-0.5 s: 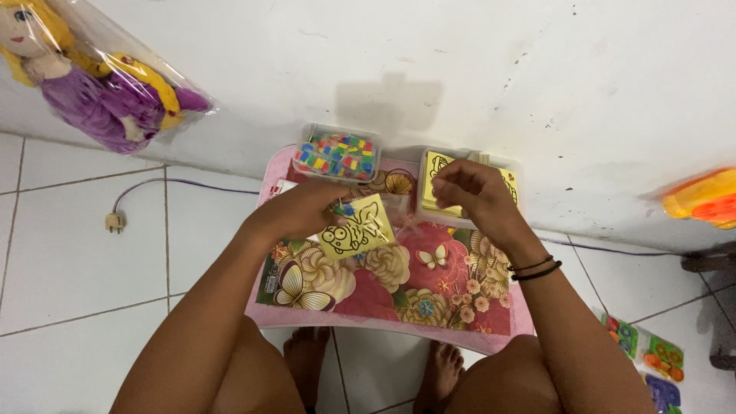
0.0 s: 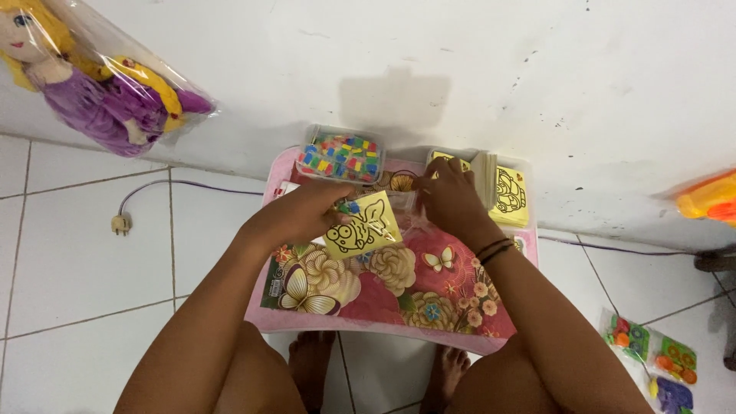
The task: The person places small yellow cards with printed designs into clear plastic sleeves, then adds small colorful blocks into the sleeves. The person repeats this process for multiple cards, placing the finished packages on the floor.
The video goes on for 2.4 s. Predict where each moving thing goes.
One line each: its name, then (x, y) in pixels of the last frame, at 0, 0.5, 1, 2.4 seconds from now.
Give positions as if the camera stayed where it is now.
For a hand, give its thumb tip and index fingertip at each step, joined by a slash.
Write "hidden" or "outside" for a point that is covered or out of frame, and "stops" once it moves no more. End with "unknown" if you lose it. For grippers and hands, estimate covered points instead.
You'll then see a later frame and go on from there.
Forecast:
clear plastic sleeve with yellow fish card and colorful blocks: (362, 224) (356, 224) (359, 225) (402, 252)
left hand: (345, 222)/(365, 190) (333, 217)/(356, 183) (332, 219)/(358, 183) (382, 243)/(394, 214)
right hand: (423, 197)/(418, 190) (421, 200)/(412, 199) (419, 189)/(415, 189) (478, 225)/(472, 216)

